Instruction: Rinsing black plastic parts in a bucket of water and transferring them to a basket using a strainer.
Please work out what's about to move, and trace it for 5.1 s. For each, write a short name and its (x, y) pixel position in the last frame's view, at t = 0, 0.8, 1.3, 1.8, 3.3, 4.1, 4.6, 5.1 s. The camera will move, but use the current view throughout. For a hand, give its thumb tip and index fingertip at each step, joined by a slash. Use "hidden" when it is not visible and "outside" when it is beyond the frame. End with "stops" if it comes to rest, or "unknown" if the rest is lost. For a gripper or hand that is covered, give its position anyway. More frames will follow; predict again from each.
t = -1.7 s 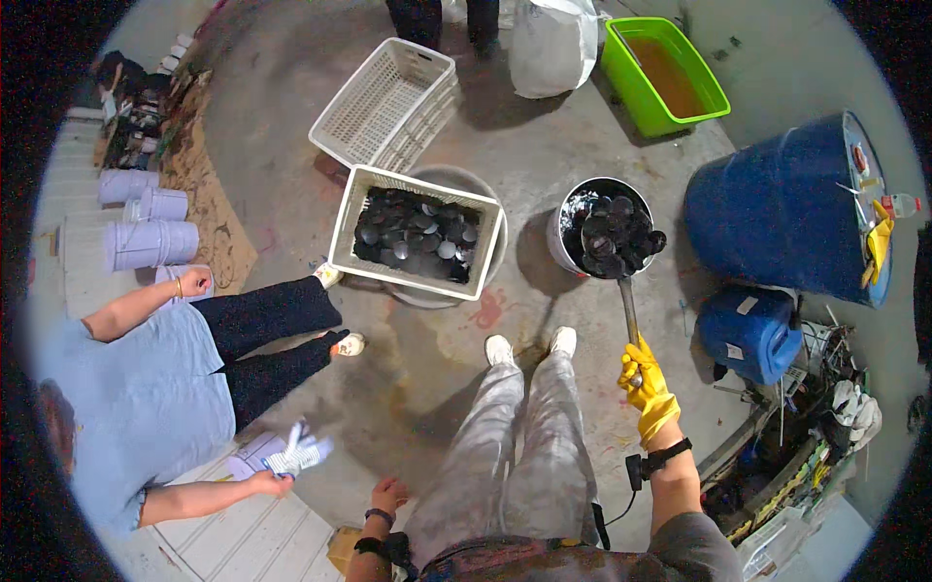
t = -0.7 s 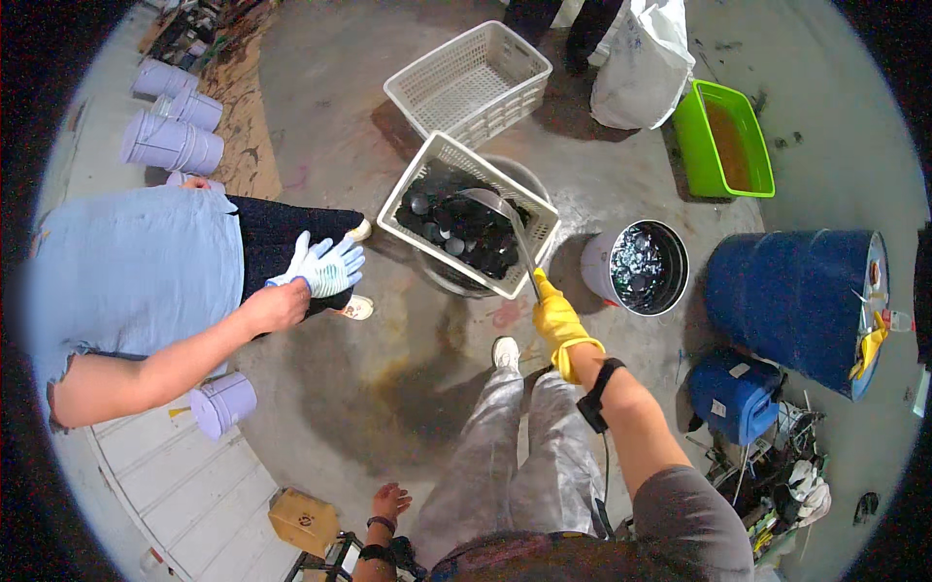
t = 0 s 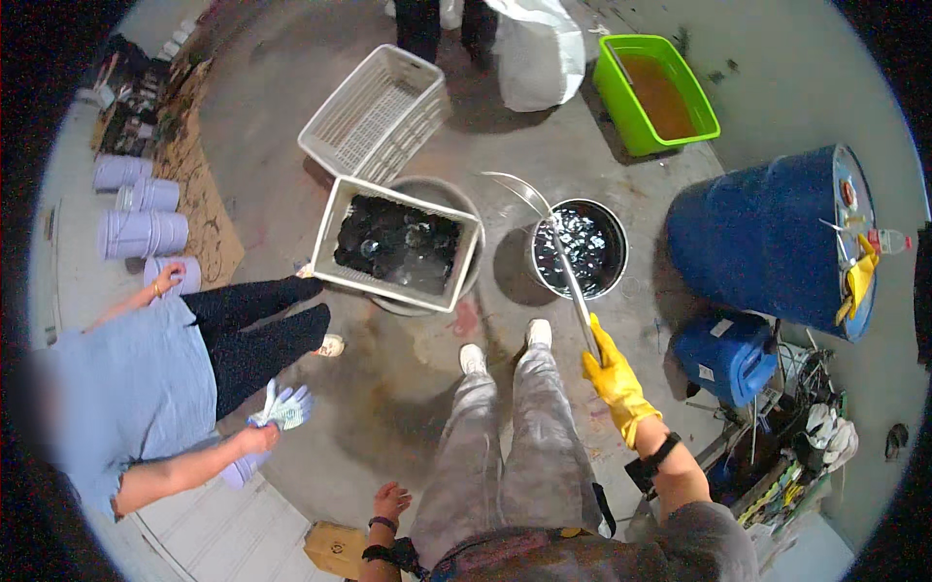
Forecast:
long-handled metal strainer: (550, 221) (616, 247) (627, 290) (626, 499) (659, 520) (681, 525) (682, 534) (625, 556)
left hand: (398, 489)/(396, 484) (419, 479)/(418, 472) (322, 439)/(315, 427) (350, 450)/(348, 452) (411, 504)/(414, 502) (448, 398)/(442, 398) (590, 352)/(586, 359) (775, 445)/(775, 441)
right hand: (586, 359)/(593, 325) (667, 333)/(659, 319) (629, 376)/(636, 345) (619, 539)/(610, 545) (660, 546)/(653, 550) (651, 547)/(643, 549) (654, 548)/(649, 555) (608, 564)/(607, 564)

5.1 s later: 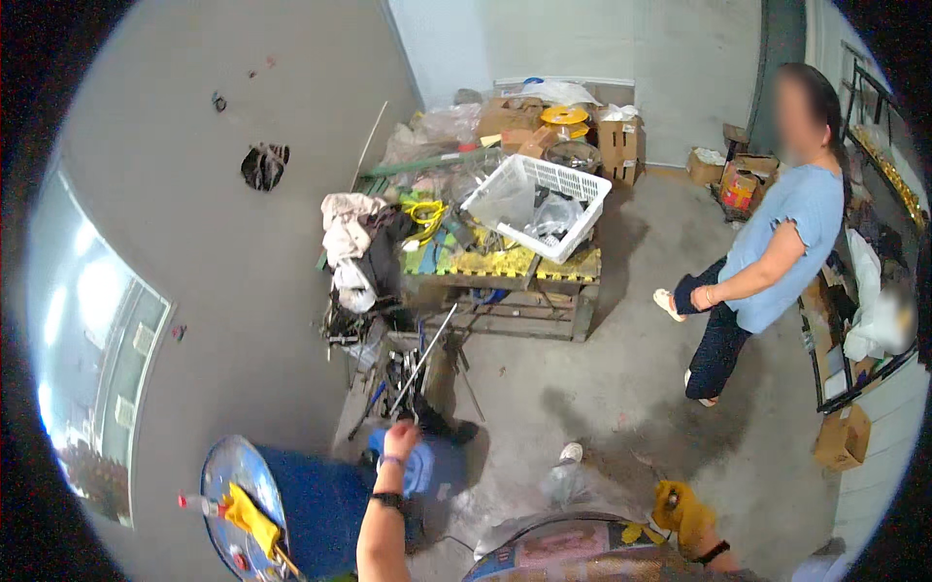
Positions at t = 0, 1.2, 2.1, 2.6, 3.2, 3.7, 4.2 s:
long-handled metal strainer: (651, 469) hidden (586, 475) (562, 534) outside outside outside
clear plastic bag: (502, 192) (525, 169) (496, 219) (496, 219) hidden hidden hidden
left hand: (413, 429)/(413, 426) (494, 125)/(495, 123) (490, 278)/(500, 270) (588, 272)/(599, 268) (620, 402)/(623, 401) (677, 505)/(676, 508) (739, 500)/(739, 502)
right hand: (670, 483)/(670, 488) (600, 445)/(594, 445) (603, 488)/(597, 484) (536, 549)/(541, 540) outside outside outside

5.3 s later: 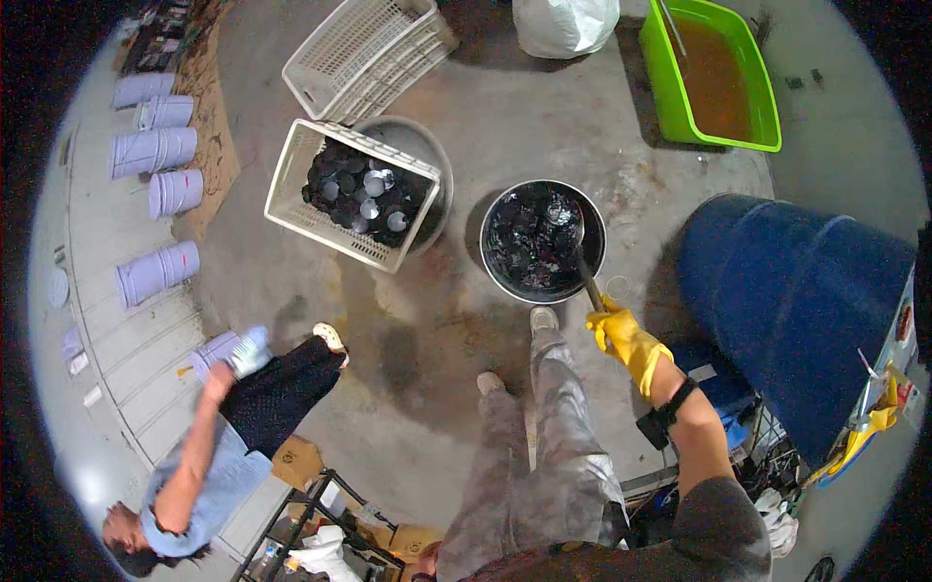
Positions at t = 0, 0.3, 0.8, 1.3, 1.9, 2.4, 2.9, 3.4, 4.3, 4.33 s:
long-handled metal strainer: (577, 250) (570, 263) (562, 264) (559, 279) (562, 310) (570, 312) (571, 304) (546, 299) (352, 187) (368, 198)
scoopful of black plastic discs: hidden hidden (545, 230) (546, 243) (550, 262) (553, 266) (541, 262) (494, 256) (314, 216) (314, 216)
left hand: (388, 526)/(393, 521) (411, 529)/(416, 523) (409, 537)/(410, 531) (389, 519)/(393, 512) (365, 495)/(366, 489) (390, 506)/(391, 497) (408, 502)/(410, 496) (401, 490)/(404, 484) (365, 492)/(368, 487) (366, 491)/(370, 486)
right hand: (590, 317)/(593, 298) (580, 307)/(580, 308) (581, 334)/(580, 316) (575, 358)/(573, 340) (569, 389)/(568, 371) (593, 397)/(592, 377) (609, 394)/(607, 371) (578, 395)/(578, 369) (415, 305)/(410, 271) (424, 313)/(421, 277)

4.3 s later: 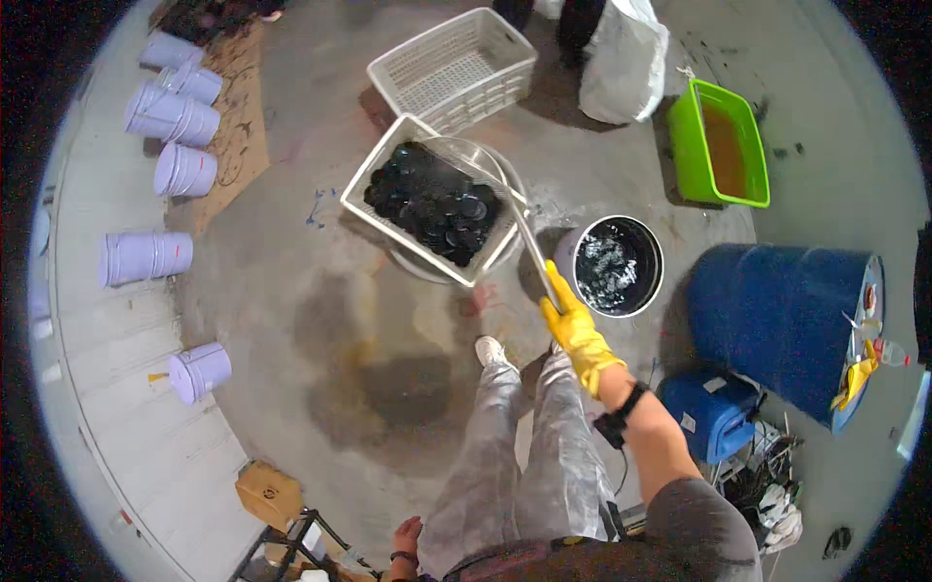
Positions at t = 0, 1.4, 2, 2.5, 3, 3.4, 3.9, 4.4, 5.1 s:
long-handled metal strainer: (508, 196) (630, 280) (632, 294) (629, 289) (632, 296) (639, 305) (644, 308) stops
scoopful of black plastic discs: hidden hidden (593, 267) (590, 259) (593, 255) (598, 262) (606, 264) (610, 266) (614, 265)
left hand: (419, 524)/(418, 519) (430, 524)/(432, 518) (438, 519)/(441, 512) (441, 511)/(439, 505) (428, 513)/(426, 509) (424, 507)/(423, 502) (426, 506)/(424, 498) (418, 502)/(418, 495) (420, 501)/(419, 495)
right hand: (549, 306)/(553, 272) (642, 327)/(636, 305) (637, 332)/(636, 323) (639, 338)/(636, 328) (644, 355)/(640, 344) (650, 369)/(645, 358) (656, 376)/(651, 362) (660, 384)/(656, 369) (662, 383)/(658, 369)

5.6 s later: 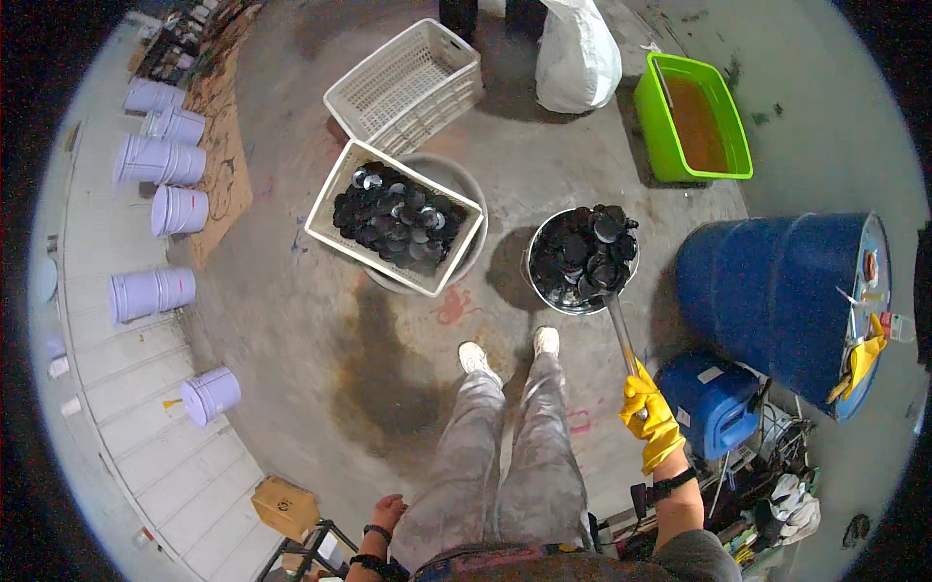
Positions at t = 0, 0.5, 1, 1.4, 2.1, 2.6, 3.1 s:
long-handled metal strainer: (610, 298) (496, 248) (389, 200) (469, 200) (594, 251) (589, 275) (585, 286)
scoopful of black plastic discs: (585, 253) (474, 207) (395, 221) (395, 221) hidden hidden hidden
left hand: (400, 501)/(401, 495) (405, 507)/(408, 504) (410, 524)/(411, 518) (407, 519)/(409, 513) stops
right hand: (635, 381)/(634, 363) (557, 328)/(552, 306) (443, 280)/(435, 249) (517, 310)/(514, 278) (626, 294)/(626, 280) (594, 314)/(601, 306) (605, 307)/(599, 316)

